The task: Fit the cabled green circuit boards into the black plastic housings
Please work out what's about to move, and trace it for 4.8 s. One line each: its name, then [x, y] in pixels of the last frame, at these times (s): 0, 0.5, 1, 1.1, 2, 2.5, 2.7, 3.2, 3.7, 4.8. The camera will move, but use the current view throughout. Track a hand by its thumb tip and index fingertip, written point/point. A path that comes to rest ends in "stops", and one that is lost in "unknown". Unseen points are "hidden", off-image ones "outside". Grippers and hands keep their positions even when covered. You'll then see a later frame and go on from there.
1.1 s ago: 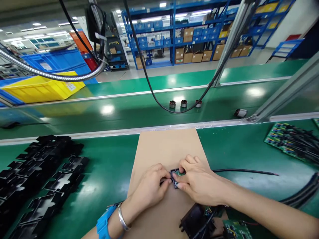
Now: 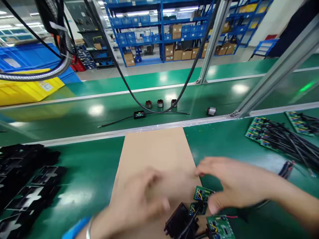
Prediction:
cabled green circuit board: [203, 195] [197, 166] [192, 188] [189, 194] [164, 185] [166, 188] [164, 191] [168, 188] stops
black plastic housing: [178, 220] [178, 220] [178, 220] [178, 220] [166, 203] [162, 196] [160, 194] [163, 187] [163, 187] [167, 188]
cabled green circuit board: [198, 208] [192, 187] [194, 206] [193, 210] [193, 220] stops
cabled green circuit board: [220, 228] [211, 217] [210, 220] stops
left hand: [160, 192]/[160, 173] [161, 199]/[165, 199] [151, 221]/[160, 212] [152, 228]/[163, 214] [167, 183]/[170, 180] [152, 198]/[157, 188] [154, 204]/[161, 177] [161, 204]/[164, 179] [156, 190]/[156, 198] [155, 186]/[156, 198]
right hand: [205, 191]/[195, 175] [199, 165]/[201, 172] [198, 202]/[195, 195] [198, 209]/[190, 196] [176, 182]/[165, 174] [177, 187]/[177, 189] [175, 190]/[172, 193] [179, 189]/[173, 192] [171, 190]/[173, 193] [171, 186]/[170, 192]

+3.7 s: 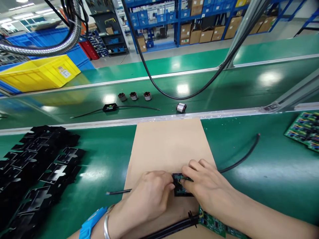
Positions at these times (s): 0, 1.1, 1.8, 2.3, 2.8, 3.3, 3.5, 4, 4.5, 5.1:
cabled green circuit board: [182, 185] [183, 185] [178, 178] [181, 183] [185, 185] [184, 187] [183, 185] [188, 186] [186, 184] [186, 183]
black plastic housing: [182, 186] [182, 186] [178, 177] [182, 185] [184, 186] [183, 189] [182, 186] [187, 187] [185, 186] [185, 184]
left hand: [171, 185]/[171, 193] [169, 181]/[170, 192] [166, 191]/[172, 197] [169, 184]/[173, 185] [168, 188]/[172, 185] [177, 188]/[178, 181] [178, 190]/[178, 183] [178, 187]/[178, 183] [181, 189]/[182, 183] [181, 188]/[181, 180]
right hand: [187, 187]/[189, 191] [187, 182]/[186, 189] [179, 204]/[186, 207] [177, 189]/[182, 179] [183, 186]/[183, 177] [187, 181]/[188, 182] [188, 179]/[186, 179] [192, 180]/[191, 186] [185, 177]/[183, 172] [189, 186]/[184, 172]

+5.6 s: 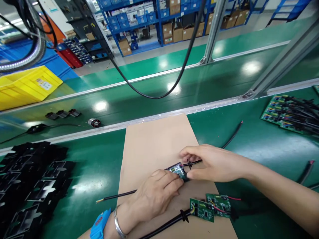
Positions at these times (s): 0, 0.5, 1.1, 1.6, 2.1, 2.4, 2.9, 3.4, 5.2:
cabled green circuit board: [178, 173] [173, 171] [172, 170] [172, 170] [174, 171] [173, 174] [172, 170] [172, 174] [105, 114]
black plastic housing: [178, 173] [173, 172] [172, 172] [172, 172] [174, 173] [173, 175] [172, 171] [172, 175] [105, 115]
left hand: [176, 191]/[186, 183] [173, 187]/[182, 182] [173, 191]/[184, 174] [172, 194]/[182, 171] [177, 191]/[186, 174] [155, 181]/[165, 171] [183, 192]/[186, 175] [162, 178]/[169, 166] [107, 211]/[105, 193]
right hand: [189, 173]/[182, 162] [190, 171]/[197, 179] [189, 170]/[195, 180] [195, 175]/[190, 177] [192, 173]/[191, 178] [192, 170]/[189, 169] [196, 170]/[189, 171] [196, 168]/[186, 166] unknown

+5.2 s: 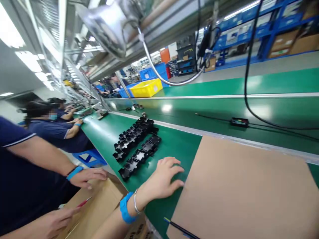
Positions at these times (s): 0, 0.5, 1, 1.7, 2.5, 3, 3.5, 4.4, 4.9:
cabled green circuit board: outside outside outside outside outside outside outside [257, 224] [252, 227]
black plastic housing: hidden hidden hidden hidden [241, 178] outside outside outside [263, 214]
black plastic housing: hidden hidden hidden [149, 140] [211, 169] [260, 201] [252, 192] stops
black plastic housing: hidden hidden hidden [131, 165] [194, 169] [249, 172] [251, 179] stops
black plastic housing: hidden hidden hidden [138, 156] [198, 156] [248, 155] [250, 162] stops
left hand: [181, 184]/[183, 171] [135, 153]/[152, 143] [141, 153]/[150, 143] [119, 174]/[134, 161] unknown

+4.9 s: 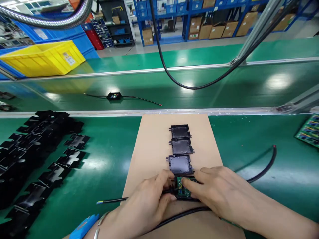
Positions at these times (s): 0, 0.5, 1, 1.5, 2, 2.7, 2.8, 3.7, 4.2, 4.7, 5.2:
cabled green circuit board: [184, 187] [183, 190] [184, 190] [185, 193] [185, 193] [191, 193] [189, 192] [193, 198] [194, 190] [193, 184] [196, 193]
black plastic housing: [184, 189] [183, 188] [189, 190] [191, 196] [190, 193] [207, 197] [208, 197] [206, 208] [212, 214] [206, 195] [202, 196]
left hand: [168, 197]/[176, 184] [173, 198]/[181, 177] [168, 189]/[175, 189] [181, 206]/[184, 176] [182, 208]/[187, 176] [177, 192]/[186, 189] [175, 192]/[182, 189] [174, 191]/[180, 198] [177, 196]/[185, 192] [182, 208]/[201, 203] [179, 210]/[194, 204]
right hand: [198, 189]/[187, 188] [197, 193]/[189, 189] [192, 190]/[188, 196] [193, 194]/[188, 193] [193, 195]/[194, 197] [193, 191]/[198, 198] [193, 191]/[197, 196] [186, 195]/[182, 179] [199, 198]/[200, 182] [200, 190]/[195, 179] [228, 196]/[224, 201]

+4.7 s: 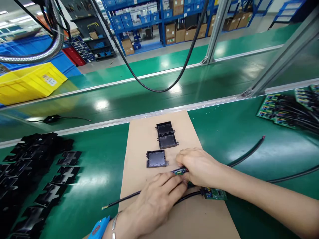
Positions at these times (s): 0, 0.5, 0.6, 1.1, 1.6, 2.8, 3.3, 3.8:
cabled green circuit board: [180, 172] [184, 178] [184, 178] [183, 178] [184, 179] [182, 177] [184, 179] [179, 177]
black plastic housing: [180, 173] [184, 179] [184, 179] [183, 179] [184, 179] [183, 179] [184, 181] [179, 178]
left hand: [172, 193]/[187, 185] [171, 197]/[183, 188] [171, 196]/[183, 188] [174, 194]/[182, 190] [176, 193]/[183, 189] [176, 193]/[189, 178] [177, 195]/[189, 180] [187, 201]/[191, 181]
right hand: [186, 175]/[181, 167] [206, 173]/[204, 178] [204, 175]/[203, 181] [191, 174]/[200, 185] [200, 174]/[196, 180] [197, 175]/[202, 182] [198, 174]/[197, 183] [200, 176]/[197, 181]

